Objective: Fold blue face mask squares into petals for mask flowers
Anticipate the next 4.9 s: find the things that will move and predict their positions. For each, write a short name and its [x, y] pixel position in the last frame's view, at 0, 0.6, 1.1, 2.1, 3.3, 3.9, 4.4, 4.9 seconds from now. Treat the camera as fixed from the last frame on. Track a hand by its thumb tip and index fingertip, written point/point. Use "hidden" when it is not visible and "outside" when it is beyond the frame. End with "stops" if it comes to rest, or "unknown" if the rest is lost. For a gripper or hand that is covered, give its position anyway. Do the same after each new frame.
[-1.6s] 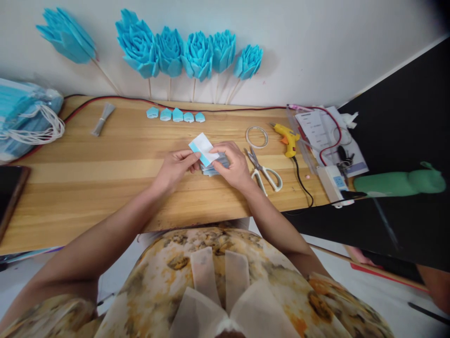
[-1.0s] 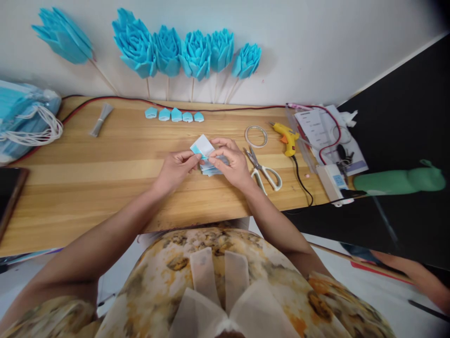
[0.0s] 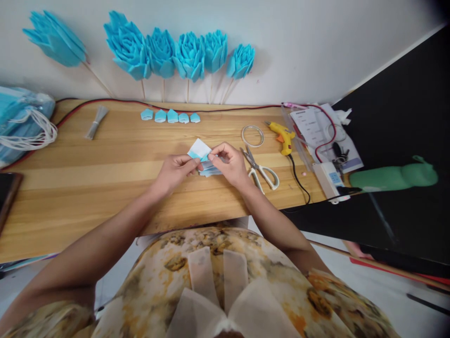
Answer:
blue and white face mask square: [200, 151] [203, 152] [207, 152] [205, 166] [203, 162] [203, 162] [207, 158] [207, 156]
right hand: [208, 156]/[212, 156] [205, 163]/[202, 144] [205, 162]/[203, 144] [209, 161]/[205, 163] [206, 161]/[207, 165] [205, 161]/[207, 165] [208, 159]/[214, 165] [209, 158]/[217, 164]

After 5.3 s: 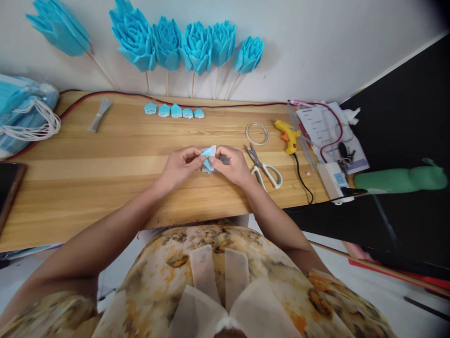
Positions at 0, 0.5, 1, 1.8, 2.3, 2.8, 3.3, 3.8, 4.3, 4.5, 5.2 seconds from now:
left hand: [211, 157]/[204, 161] [208, 152]/[201, 156] [207, 154]/[200, 159] [204, 152]/[201, 158] [206, 156]/[201, 161] [207, 154]/[202, 159] [204, 152]/[201, 157] [205, 155]/[201, 157] [209, 158]/[202, 159] [203, 154]/[198, 157] [201, 153]/[196, 156]
right hand: [209, 158]/[217, 163] [208, 156]/[209, 155] [208, 158]/[208, 160] [208, 158]/[208, 160] [209, 157]/[207, 158] [213, 154]/[213, 141] [211, 156]/[212, 132] [210, 158]/[208, 136] [209, 160]/[205, 138] [219, 151]/[214, 130] [253, 153]/[250, 153]

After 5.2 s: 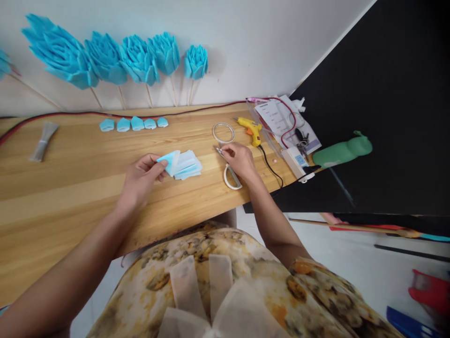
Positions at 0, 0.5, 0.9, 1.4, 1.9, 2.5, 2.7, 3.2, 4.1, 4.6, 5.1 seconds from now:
left hand: [168, 162]/[164, 166] [168, 162]/[164, 165] [168, 161]/[164, 165] [167, 159]/[161, 164] [166, 158]/[160, 164] [170, 160]/[164, 165] [171, 161]/[165, 166] [171, 162]/[166, 166] [179, 168]/[175, 172] [177, 166]/[172, 173] [177, 164]/[173, 173]
right hand: [223, 152]/[220, 152] [225, 149]/[221, 151] [202, 160]/[193, 151] [171, 167]/[169, 168] [172, 168]/[168, 158] [174, 163]/[173, 164] [174, 162]/[176, 164] [175, 163]/[176, 155] [175, 163]/[179, 165] [176, 162]/[171, 163] [178, 163]/[168, 163]

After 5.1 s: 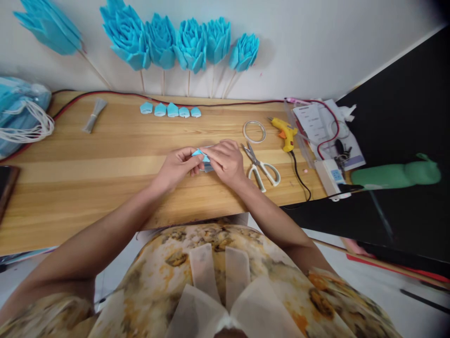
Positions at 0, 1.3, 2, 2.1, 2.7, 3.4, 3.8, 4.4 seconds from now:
left hand: [208, 155]/[201, 164] [206, 155]/[200, 163] [206, 156]/[199, 164] [207, 156]/[199, 164] [204, 150]/[198, 157] [204, 151]/[199, 158] [205, 152]/[200, 158] [202, 147]/[197, 156]
right hand: [207, 155]/[196, 153] [211, 152]/[212, 157] [209, 152]/[210, 158] [208, 155]/[214, 160] [210, 154]/[212, 158] [207, 157]/[210, 161] [208, 154]/[209, 157] [209, 155]/[215, 160]

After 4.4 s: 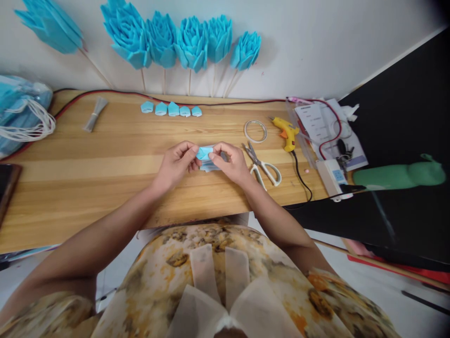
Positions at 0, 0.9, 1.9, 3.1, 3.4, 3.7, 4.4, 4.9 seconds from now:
left hand: [203, 146]/[198, 156] [209, 160]/[202, 163] [206, 153]/[198, 158] [206, 151]/[200, 161] [204, 156]/[199, 159] [201, 155]/[197, 159] [205, 156]/[198, 160] [204, 157]/[198, 160]
right hand: [210, 154]/[216, 160] [212, 150]/[213, 160] [208, 157]/[210, 159] [209, 155]/[214, 159] [207, 155]/[209, 161] [260, 139]/[253, 138] [254, 150]/[251, 152] [256, 150]/[254, 153]

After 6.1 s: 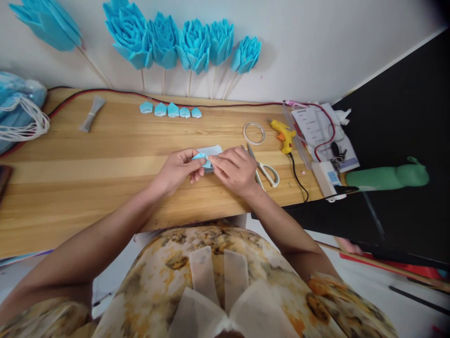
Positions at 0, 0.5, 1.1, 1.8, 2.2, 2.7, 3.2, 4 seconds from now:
blue and white face mask square: [202, 160] [201, 156] [201, 153] [201, 148] [201, 147] [198, 150] stops
left hand: [211, 161]/[202, 165] [207, 159]/[202, 163] [206, 154]/[200, 161] stops
right hand: [214, 162]/[206, 163] [212, 164]/[204, 163] [208, 156]/[200, 139] [207, 153]/[201, 138] [213, 149]/[208, 140] [204, 154]/[202, 155] [204, 155]/[202, 158] [208, 153]/[205, 157]

